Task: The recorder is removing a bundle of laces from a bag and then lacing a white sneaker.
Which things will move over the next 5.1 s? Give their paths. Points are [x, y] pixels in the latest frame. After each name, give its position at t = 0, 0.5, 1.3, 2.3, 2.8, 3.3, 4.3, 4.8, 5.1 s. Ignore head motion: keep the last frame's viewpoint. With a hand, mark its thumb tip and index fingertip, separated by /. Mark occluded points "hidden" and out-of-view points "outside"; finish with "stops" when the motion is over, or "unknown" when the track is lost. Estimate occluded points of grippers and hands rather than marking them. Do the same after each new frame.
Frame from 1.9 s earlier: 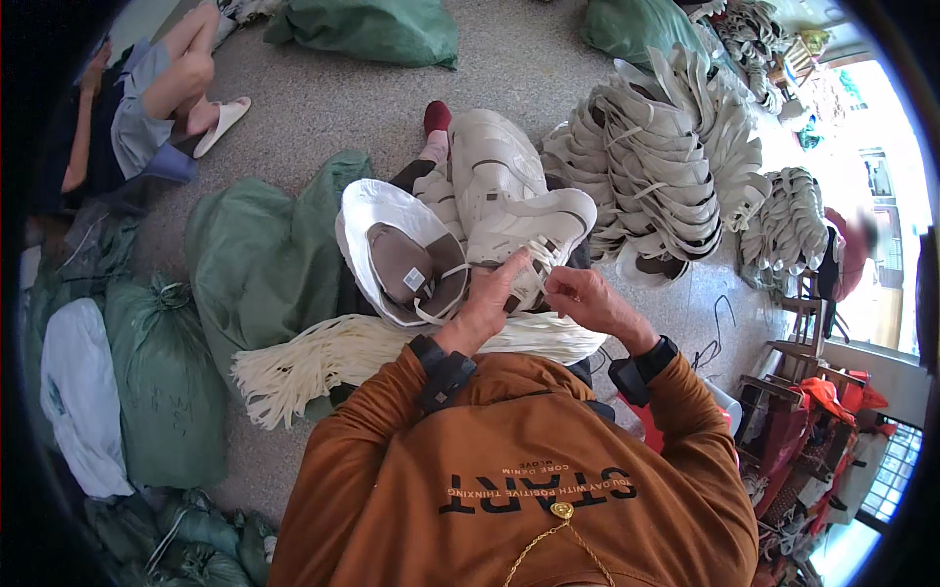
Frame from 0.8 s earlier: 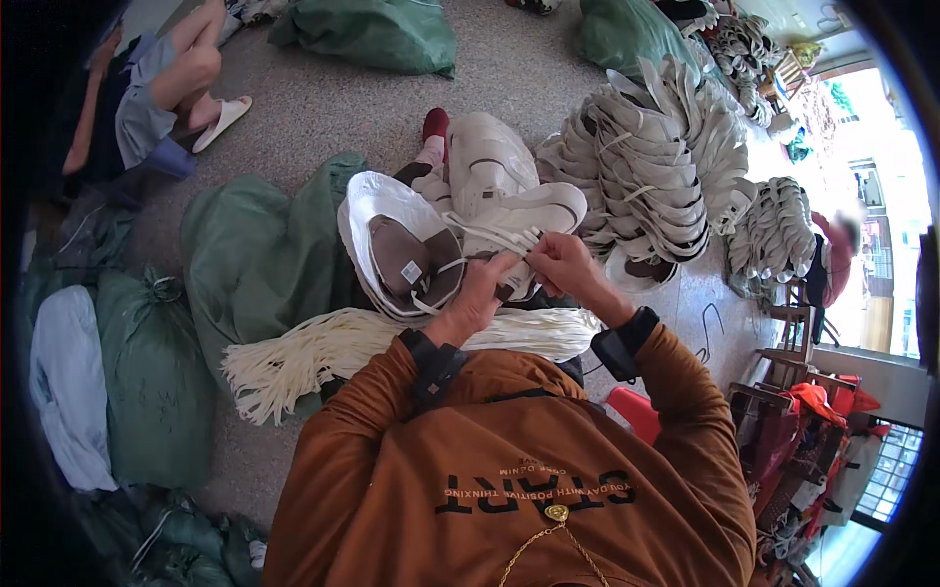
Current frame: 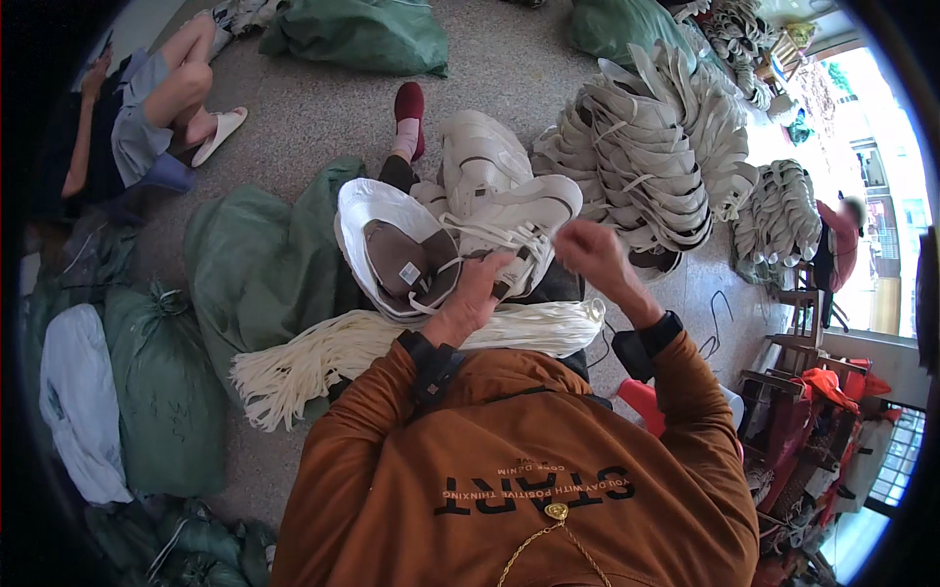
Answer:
white shoelace: [529, 239] [511, 233] [501, 234] [506, 240] [522, 240] [537, 265] stops
left hand: [513, 257]/[515, 245] [511, 249]/[513, 236] [508, 253]/[518, 251] [510, 271]/[515, 254] [513, 248]/[522, 244] [500, 251]/[509, 245] [488, 298]/[480, 278] [502, 256]/[501, 259] [503, 264]/[500, 264]
right hand: [557, 247]/[556, 247] [526, 239]/[527, 235] [523, 248]/[526, 245] [519, 244]/[527, 240] [526, 267]/[538, 262] [642, 354]/[648, 355] [596, 282]/[590, 288] [764, 318]/[761, 315] [722, 318]/[720, 305]

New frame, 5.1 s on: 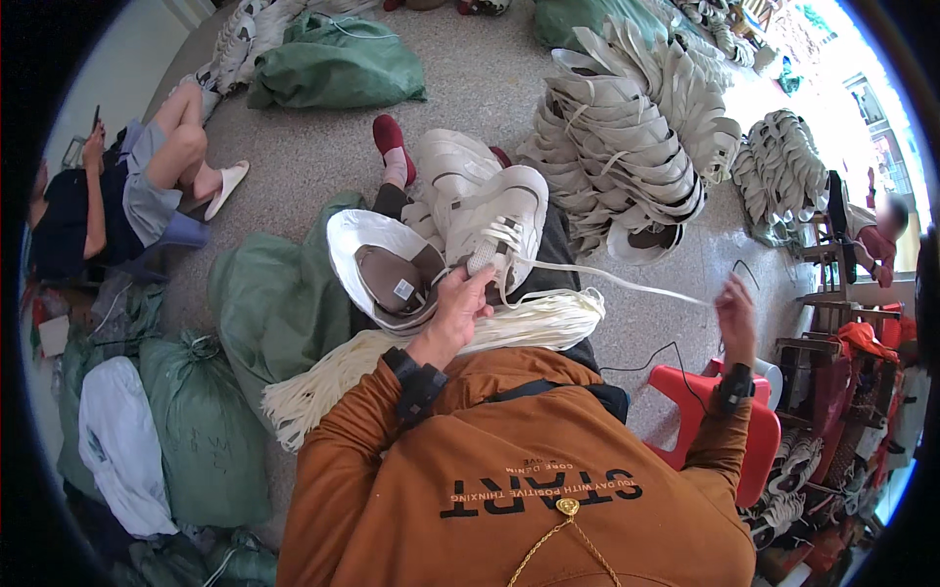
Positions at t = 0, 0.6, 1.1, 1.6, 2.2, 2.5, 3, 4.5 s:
white shoelace: [535, 263] [500, 244] [496, 242] [497, 240] [490, 243] [442, 241] [493, 247] [500, 246]
left hand: [487, 269]/[486, 270] [479, 261]/[490, 252] [485, 265]/[494, 254] [488, 264]/[496, 255] [496, 270]/[494, 254] [496, 265]/[497, 254] [488, 269]/[496, 263] [444, 233]/[446, 226]
right hand: [729, 281]/[725, 268] [512, 263]/[513, 269] [510, 259]/[511, 260] [509, 253]/[509, 249] [486, 245]/[492, 237] [383, 67]/[373, 71] [506, 290]/[523, 291] [572, 310]/[577, 317]

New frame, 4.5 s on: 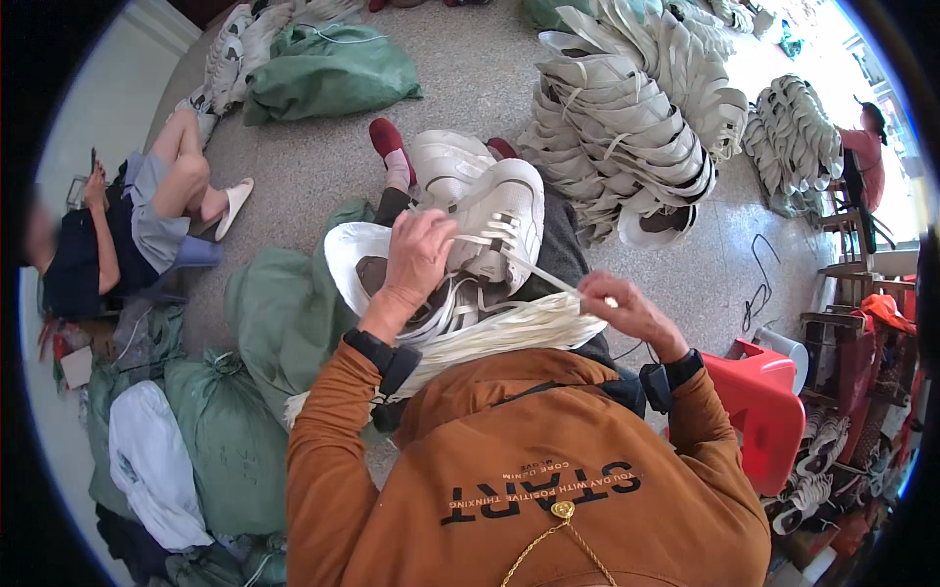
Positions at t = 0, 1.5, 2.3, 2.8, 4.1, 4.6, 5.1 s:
left hand: [445, 236]/[446, 229] [511, 266]/[506, 252] [315, 202]/[317, 195] [408, 261]/[387, 225] [373, 220]/[373, 220] [403, 253]/[401, 247] [384, 245]/[395, 247]
right hand: [582, 306]/[588, 313] [522, 258]/[527, 255] [545, 251]/[549, 231] [550, 251]/[552, 208] [555, 248]/[558, 206] [548, 244]/[555, 206] [540, 242]/[549, 204]

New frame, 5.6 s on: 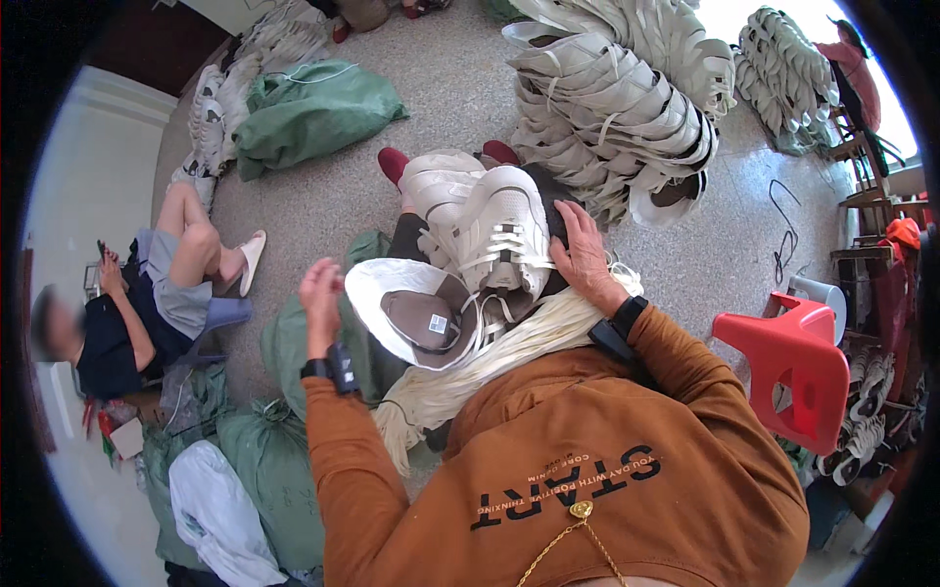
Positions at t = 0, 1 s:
left hand: [337, 267]/[336, 257] [491, 257]/[482, 243]
right hand: [557, 242]/[560, 201] [535, 261]/[534, 249]

